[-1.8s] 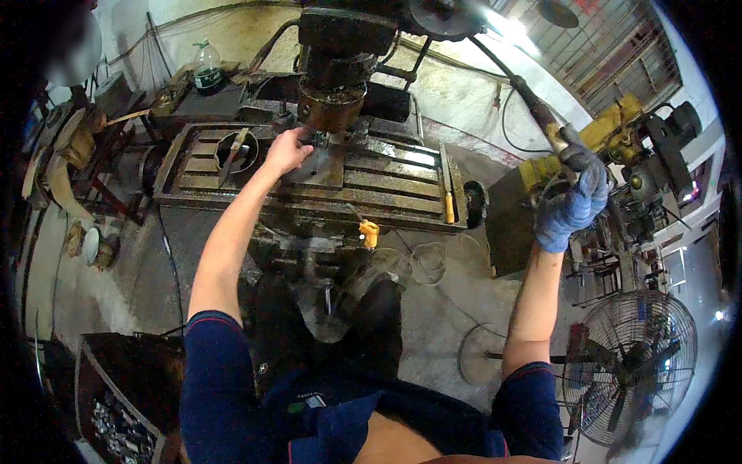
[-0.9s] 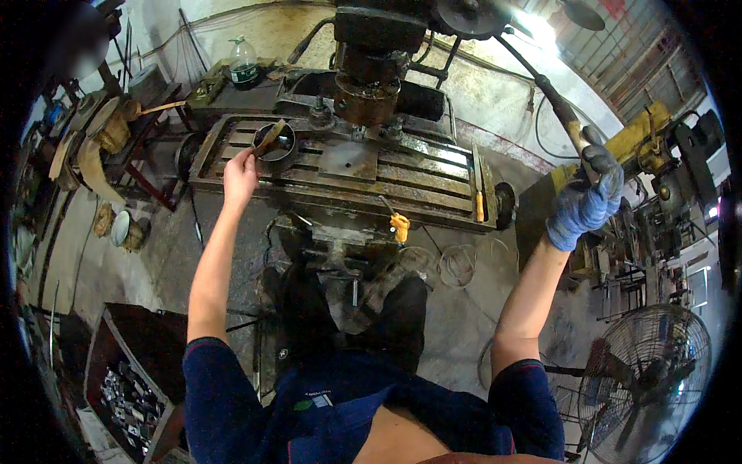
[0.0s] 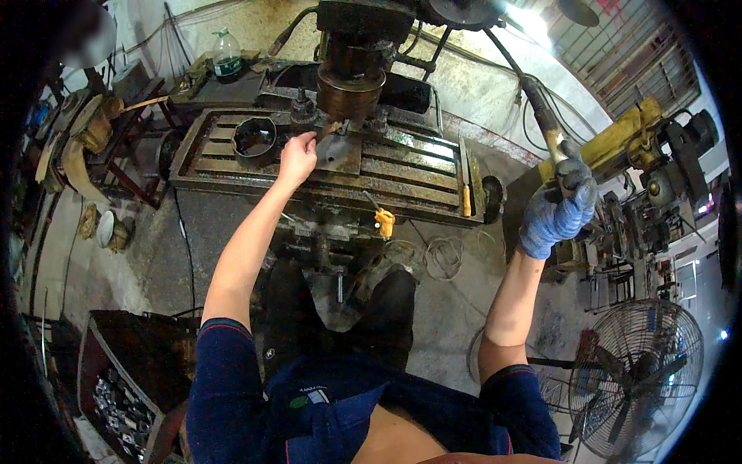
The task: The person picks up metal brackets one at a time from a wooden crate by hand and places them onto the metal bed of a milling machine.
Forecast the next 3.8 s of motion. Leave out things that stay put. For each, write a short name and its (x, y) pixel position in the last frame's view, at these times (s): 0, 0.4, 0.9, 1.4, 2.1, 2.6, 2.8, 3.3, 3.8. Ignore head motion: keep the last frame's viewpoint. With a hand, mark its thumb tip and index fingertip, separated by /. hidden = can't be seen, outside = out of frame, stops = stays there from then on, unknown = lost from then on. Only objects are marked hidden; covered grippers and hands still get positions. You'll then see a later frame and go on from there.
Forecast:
wooden-handled brush: (326, 135) (336, 141) (334, 144) (334, 143) (331, 139) (330, 128) (318, 127) (246, 126) (242, 138)
long feed lever with pale pipe handle: (540, 110) (532, 112) (524, 116) (531, 117) (556, 102) (582, 75) (591, 64) (611, 40) (611, 40)
left hand: (313, 140)/(313, 134) (317, 152)/(320, 147) (316, 156)/(317, 148) (314, 152)/(316, 150) (309, 146)/(309, 146) (314, 134)/(313, 134) (303, 132)/(304, 133) (236, 138)/(234, 133) (217, 163)/(210, 153)
right hand: (590, 182)/(564, 179) (575, 190)/(553, 189) (560, 192)/(541, 178) (571, 183)/(553, 173) (596, 173)/(618, 149) (633, 50)/(643, 50) (633, 37)/(649, 35) (426, 232)/(428, 223) (376, 227)/(379, 225)

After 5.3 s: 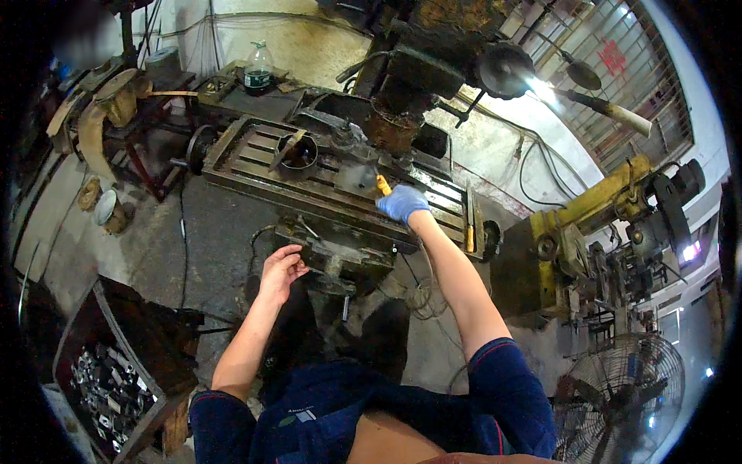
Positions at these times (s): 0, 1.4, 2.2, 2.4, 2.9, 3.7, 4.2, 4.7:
yellow air blow gun: (384, 186) (351, 303) (351, 303) (353, 303) (358, 302) (377, 314) (419, 224) (399, 247)
small metal bracket: hidden hidden hidden hidden (100, 349) (307, 277) (352, 202) (352, 163)
left hand: (297, 255)/(300, 248) (87, 334)/(83, 320) (141, 386)/(136, 373) (139, 383)/(131, 379) (112, 357)/(101, 347) (301, 265)/(300, 265) (347, 211)/(348, 201) (348, 178)/(349, 171)
right hand: (382, 202)/(394, 202) (358, 326)/(358, 318) (355, 324)/(356, 317) (354, 324)/(357, 315) (359, 323)/(361, 313) (378, 330)/(387, 318) (410, 238)/(411, 230) (413, 269)/(414, 266)

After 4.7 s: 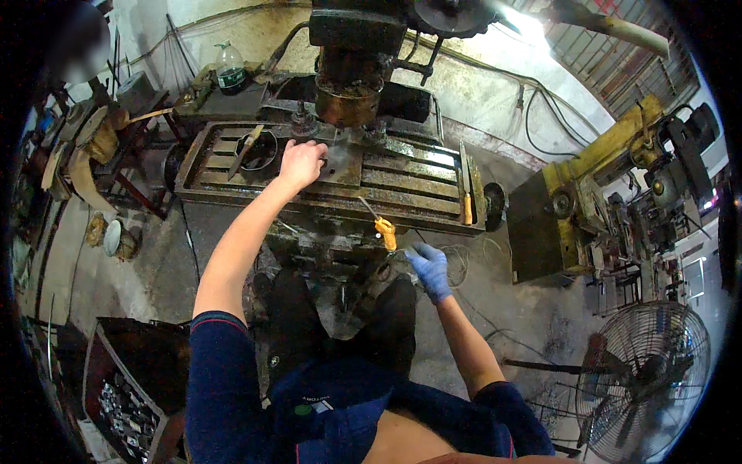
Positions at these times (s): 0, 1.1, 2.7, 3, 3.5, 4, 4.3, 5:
long feed lever with pale pipe handle: (605, 26) (603, 24) (537, 105) (540, 117) (534, 130) (521, 124) (534, 125) (543, 111)
small metal bracket: (321, 147) (341, 134) (338, 140) (347, 145) (347, 145) (347, 145) hidden hidden
left hand: (321, 163)/(321, 156) (340, 142)/(335, 125) (337, 154)/(333, 145) (425, 238)/(440, 219) (554, 441)/(589, 414) (207, 244)/(214, 210) (85, 331)/(75, 308) (154, 382)/(145, 364)

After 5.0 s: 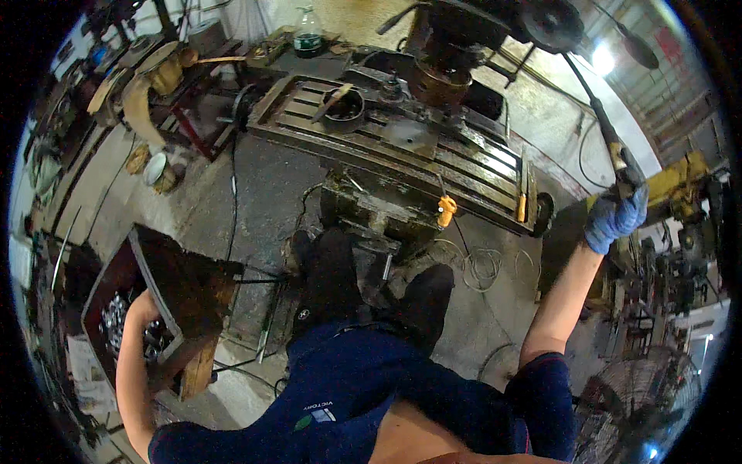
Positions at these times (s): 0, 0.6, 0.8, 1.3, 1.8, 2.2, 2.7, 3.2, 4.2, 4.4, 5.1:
yellow air blow gun: (446, 209) (446, 209) (446, 209) (442, 209) (471, 206) (446, 173) (441, 184) (451, 236) (446, 210) stops
long feed lever with pale pipe handle: (609, 131) (641, 115) (666, 92) stops
small metal bracket: hidden hidden hidden hidden hidden hidden (192, 175) (402, 172) (417, 112) (423, 113) (425, 109)
left hand: (171, 307)/(167, 287) (168, 312)/(167, 293) (165, 320)/(164, 295) (166, 289)/(168, 281) (168, 288)/(167, 277) (160, 288)/(156, 275) (174, 165)/(186, 151) (391, 160)/(396, 159) (409, 133)/(413, 127) (415, 129)/(418, 123) (418, 127)/(420, 124)
right hand: (630, 182)/(626, 171) (676, 152)/(680, 138) (648, 200)/(655, 179) (438, 223)/(440, 218) (455, 212)/(466, 205) (443, 193)/(458, 197) (438, 206)/(453, 212) (451, 254)/(461, 254) (470, 250)/(473, 246) (486, 266)/(487, 262) (533, 231)/(535, 226)

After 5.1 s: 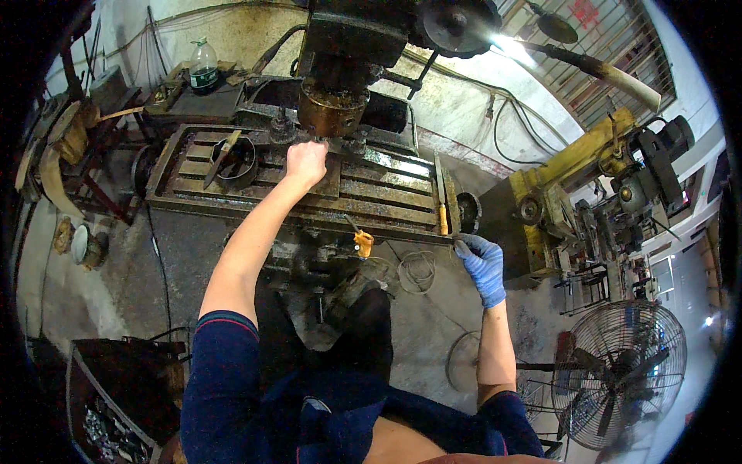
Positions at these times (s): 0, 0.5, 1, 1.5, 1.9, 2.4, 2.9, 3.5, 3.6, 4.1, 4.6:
long feed lever with pale pipe handle: (603, 71) (603, 71) (582, 91) (542, 131) (534, 130) (530, 133) (530, 135) (533, 131) (534, 133) (532, 139) (522, 144)
left hand: (317, 159)/(318, 155) (317, 155)/(313, 148) (314, 153)/(307, 147) (317, 151)/(305, 149) (315, 152)/(306, 147) (314, 151)/(305, 146) (314, 151)/(303, 151) (183, 186)/(175, 169) (179, 217)/(171, 204) (209, 230)/(204, 219) (66, 267)/(58, 234)
right hand: (458, 247)/(460, 239) (525, 202)/(522, 190) (648, 134)/(634, 111) (592, 199)/(573, 182) (582, 198)/(571, 174) (571, 198)/(555, 179) (568, 191)/(552, 176) (577, 197)/(561, 175) (578, 194)/(562, 175) (567, 196)/(551, 178) (545, 192)/(539, 177)

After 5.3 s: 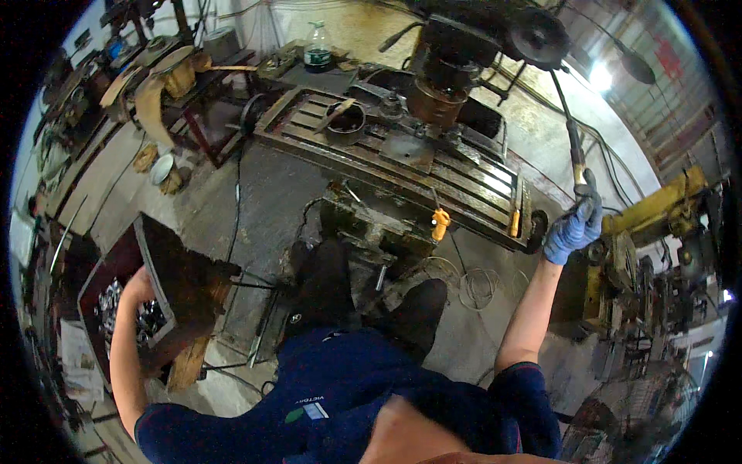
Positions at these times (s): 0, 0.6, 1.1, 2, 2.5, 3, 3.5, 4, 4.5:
yellow air blow gun: (441, 222) (441, 222) (441, 222) (441, 222) (441, 222) (448, 225) (483, 212) (435, 160) (444, 229)
long feed lever with pale pipe handle: (576, 148) (587, 142) (600, 140) hidden hidden (650, 105) stops
small metal bracket: hidden hidden hidden hidden hidden (199, 232) (294, 207) (293, 217) (362, 185)
left hand: (165, 282)/(167, 269) (161, 279)/(157, 268) (163, 310)/(167, 293) (164, 299)/(164, 283) (141, 290)/(142, 273) (180, 228)/(188, 212) (283, 195)/(290, 194) (294, 220)/(297, 209) (368, 188)/(367, 183)
right hand: (588, 199)/(588, 178) (607, 192)/(603, 177) (628, 182)/(621, 168) (388, 353)/(394, 310) (435, 356)/(453, 329) (438, 238)/(440, 236) (461, 221)/(470, 215) (430, 176)/(445, 182) (444, 250)/(455, 253)

